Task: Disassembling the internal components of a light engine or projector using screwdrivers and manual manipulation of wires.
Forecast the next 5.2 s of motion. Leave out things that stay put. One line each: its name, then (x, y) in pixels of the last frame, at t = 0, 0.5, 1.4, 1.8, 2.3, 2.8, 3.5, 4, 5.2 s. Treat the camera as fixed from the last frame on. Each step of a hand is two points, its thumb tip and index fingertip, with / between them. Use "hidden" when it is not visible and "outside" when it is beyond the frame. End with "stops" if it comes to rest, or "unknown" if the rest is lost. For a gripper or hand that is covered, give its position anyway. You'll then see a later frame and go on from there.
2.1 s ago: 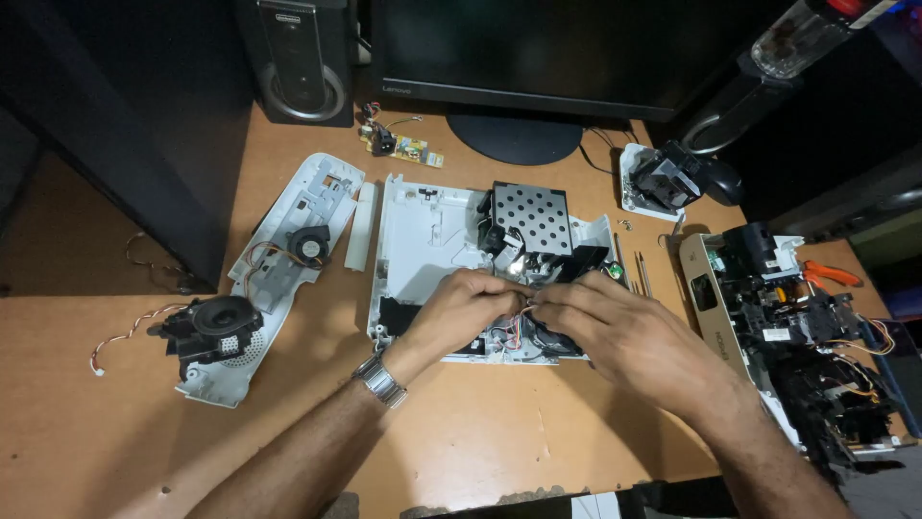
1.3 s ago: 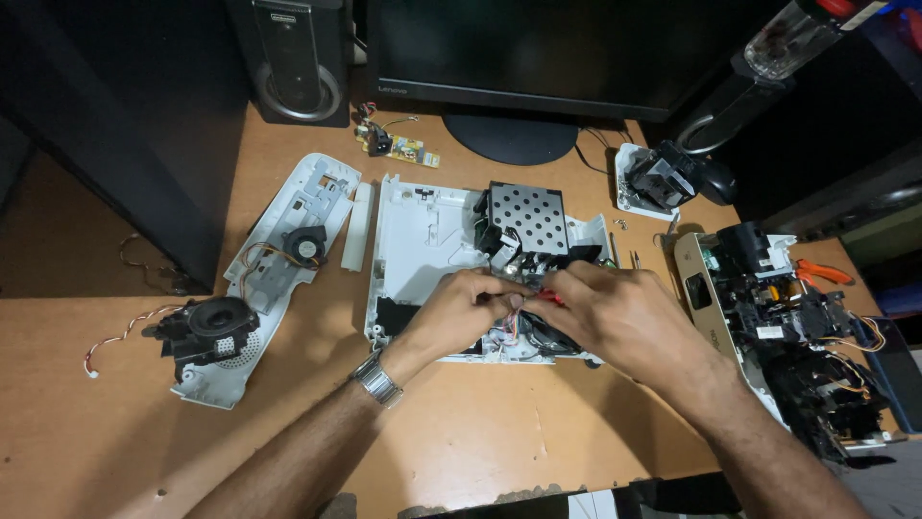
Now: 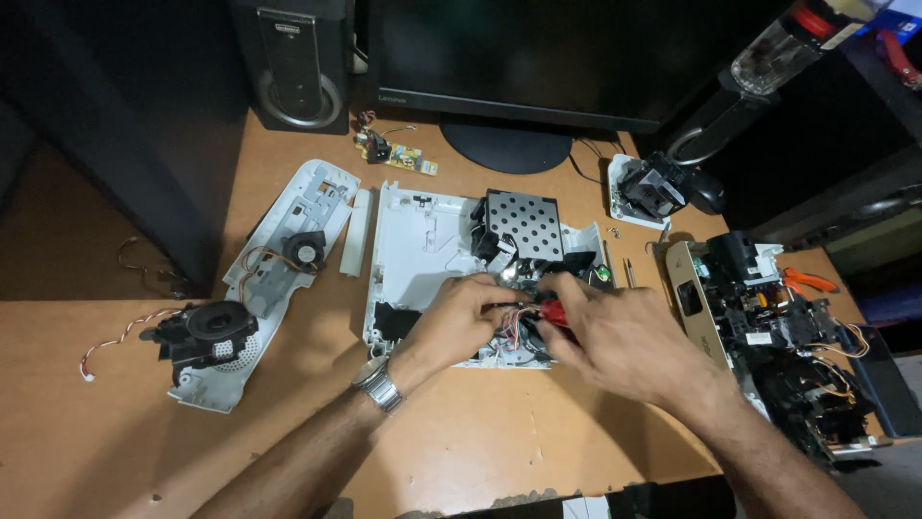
small red-handled screwdriver: (552, 311) (545, 309) (544, 301) (540, 298) (546, 297) (565, 298) (555, 305) (551, 304) (548, 301)
right hand: (545, 330)/(552, 303) (544, 327)/(557, 315) (534, 319)/(557, 296) (524, 305)/(559, 295) (540, 309)/(567, 307) (563, 314)/(560, 293) (557, 314)/(550, 307) (563, 313)/(548, 310) (538, 309)/(572, 314)

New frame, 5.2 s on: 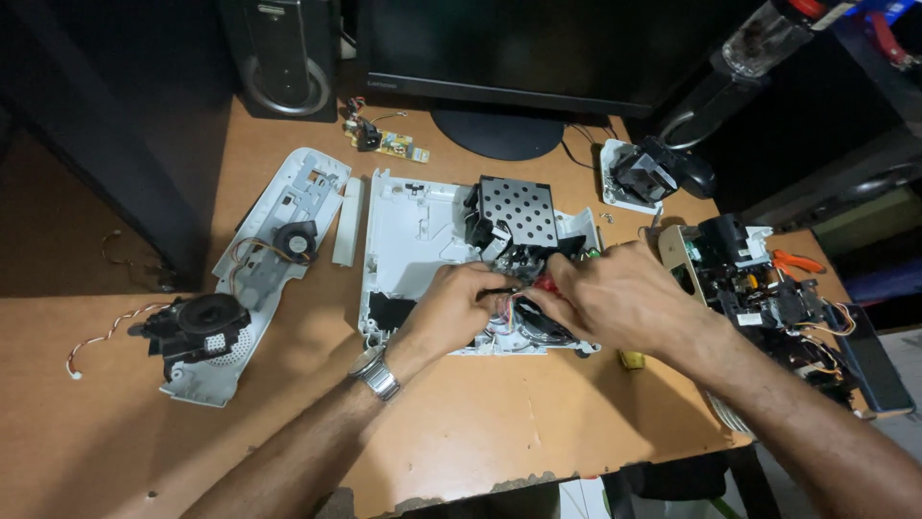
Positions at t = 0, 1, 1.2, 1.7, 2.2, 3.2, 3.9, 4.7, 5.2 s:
small red-handled screwdriver: (545, 285) (540, 288) (535, 287) (534, 280) (536, 278) (685, 268) (644, 293) (641, 283) (650, 286)
bundle of coloured wires: (509, 307) (507, 304) (507, 306) (507, 303) (510, 303) (511, 296) stops
left hand: (502, 298)/(524, 284) (511, 297)/(519, 287) (509, 295)/(521, 286) (505, 296)/(519, 283) (506, 298)/(519, 288) (518, 299)/(526, 281) (544, 305)/(524, 291) (525, 296)/(529, 293) (528, 298)/(528, 297)
right hand: (534, 294)/(568, 298) (543, 303)/(549, 292) (530, 306)/(544, 291) (533, 291)/(540, 280) (540, 295)/(537, 274) (656, 268)/(673, 248) (631, 302)/(641, 290) (635, 292)/(644, 283) (611, 291)/(632, 257)

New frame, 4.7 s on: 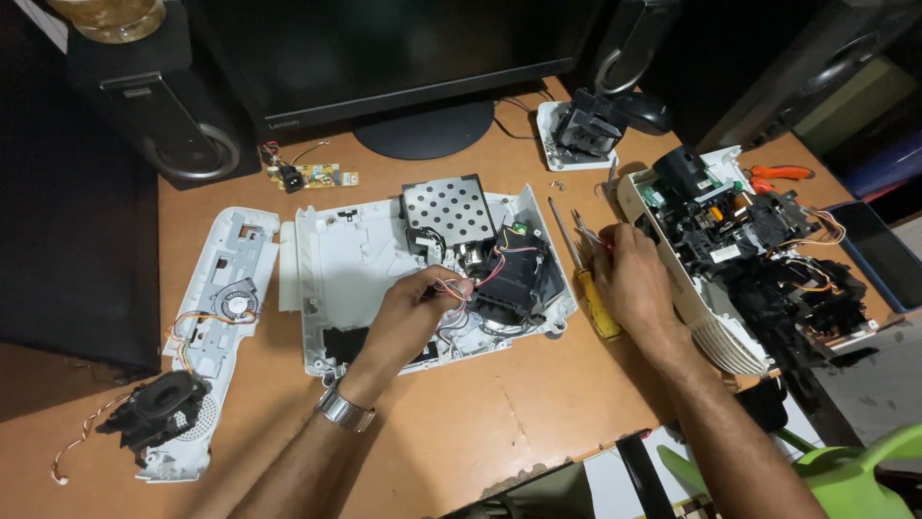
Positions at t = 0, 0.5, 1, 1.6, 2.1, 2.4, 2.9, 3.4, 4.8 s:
black plastic housing with wires: (513, 278) (513, 278) (519, 266) (517, 271) (519, 269) (521, 247) (520, 232) (519, 219) (521, 223)
bundle of coloured wires: (455, 290) (454, 293) (448, 296) (440, 295) (435, 291) (441, 289) (451, 284) (467, 277) (456, 271)
left hand: (464, 296)/(469, 291) (468, 297)/(471, 295) (470, 292)/(472, 293) (465, 294)/(472, 293) (459, 288)/(467, 274) (465, 293)/(462, 273) (434, 286)/(449, 270) (433, 287)/(443, 270) (459, 291)/(453, 273)
right hand: (597, 255)/(606, 243) (553, 267)/(568, 226) (518, 322)/(520, 214) (513, 319)/(515, 206) (509, 325)/(531, 214) (526, 295)/(525, 189) (535, 279)/(510, 171) (536, 267)/(498, 163) (546, 271)/(516, 174)

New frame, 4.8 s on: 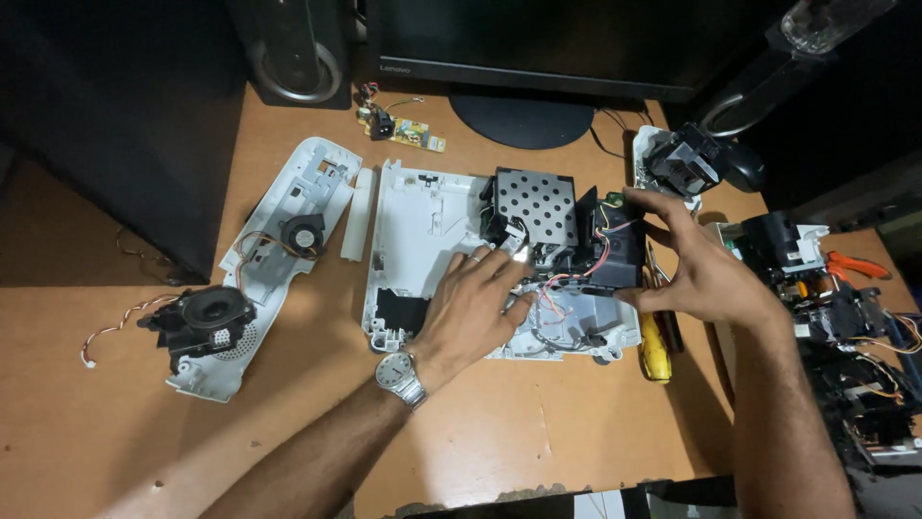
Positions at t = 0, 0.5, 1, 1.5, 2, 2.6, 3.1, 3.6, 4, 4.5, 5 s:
left hand: (530, 294)/(527, 273) (523, 275)/(526, 271) (521, 268)/(520, 266) (513, 277)/(519, 275) (506, 277)/(523, 272) (513, 274)/(517, 266) (503, 283)/(516, 282) (505, 278)/(520, 270) (495, 286)/(506, 285) (489, 282)/(506, 272) (491, 287)/(504, 285)
right hand: (627, 300)/(628, 194) (627, 280)/(630, 172) (625, 276)/(630, 170) (618, 279)/(619, 182) (613, 285)/(607, 192) (598, 272)/(595, 196) (596, 277)/(591, 203) (593, 276)/(608, 184) (592, 277)/(605, 194) (596, 272)/(611, 198) (599, 267)/(614, 197)

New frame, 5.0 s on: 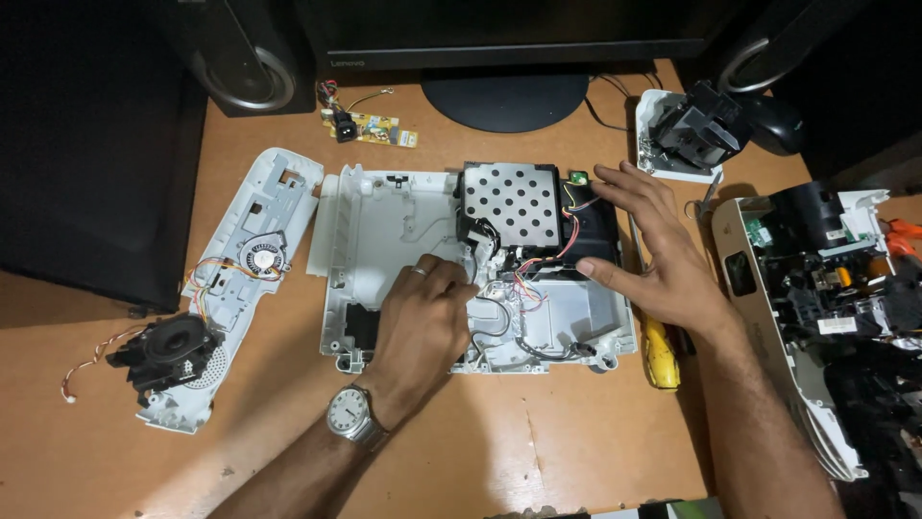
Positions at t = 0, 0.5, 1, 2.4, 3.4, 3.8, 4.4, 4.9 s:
left hand: (462, 295)/(478, 291) (454, 291)/(476, 284) (456, 292)/(475, 284) (456, 299)/(477, 280) (464, 305)/(468, 281) (467, 310)/(472, 291) (476, 300)/(479, 293) (482, 294)/(484, 286)
right hand: (579, 267)/(591, 186) (578, 263)/(590, 189) (577, 266)/(586, 193) (574, 272)/(579, 197) (578, 265)/(585, 191) (577, 264)/(585, 193) (580, 261)/(590, 193) (632, 213)/(626, 177)

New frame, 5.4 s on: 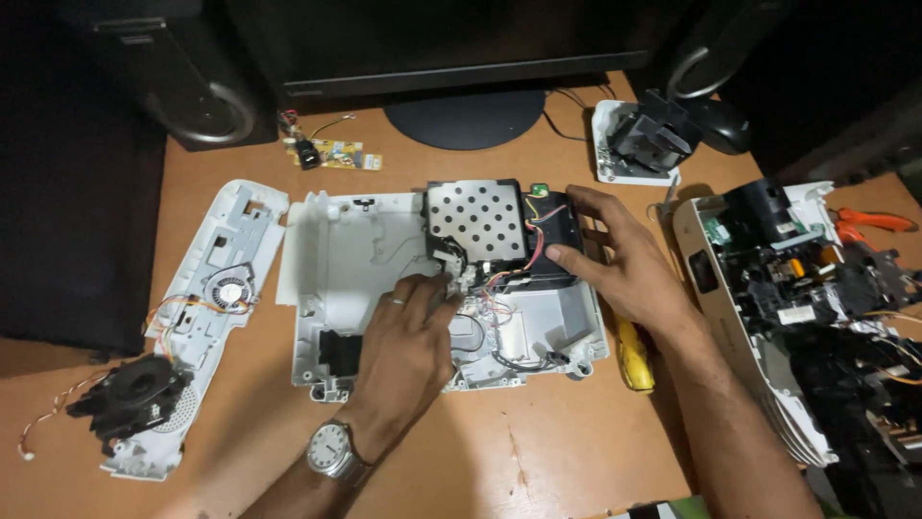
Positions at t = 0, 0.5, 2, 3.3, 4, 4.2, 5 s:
yellow-handled screwdriver: (632, 352) (632, 352) (632, 352) (632, 348) (636, 311) (664, 331) (530, 374)
left hand: (432, 325)/(460, 297) (437, 317)/(462, 289) (427, 335)/(467, 280) (426, 324)/(456, 281) (445, 330)/(472, 310) (515, 369)/(532, 321) (521, 385)/(537, 364)
right hand: (554, 251)/(566, 192) (544, 254)/(566, 193) (615, 201)/(612, 190) (598, 224)/(609, 234) (692, 182)/(713, 178) (731, 177)/(765, 186) (650, 287)/(658, 285)

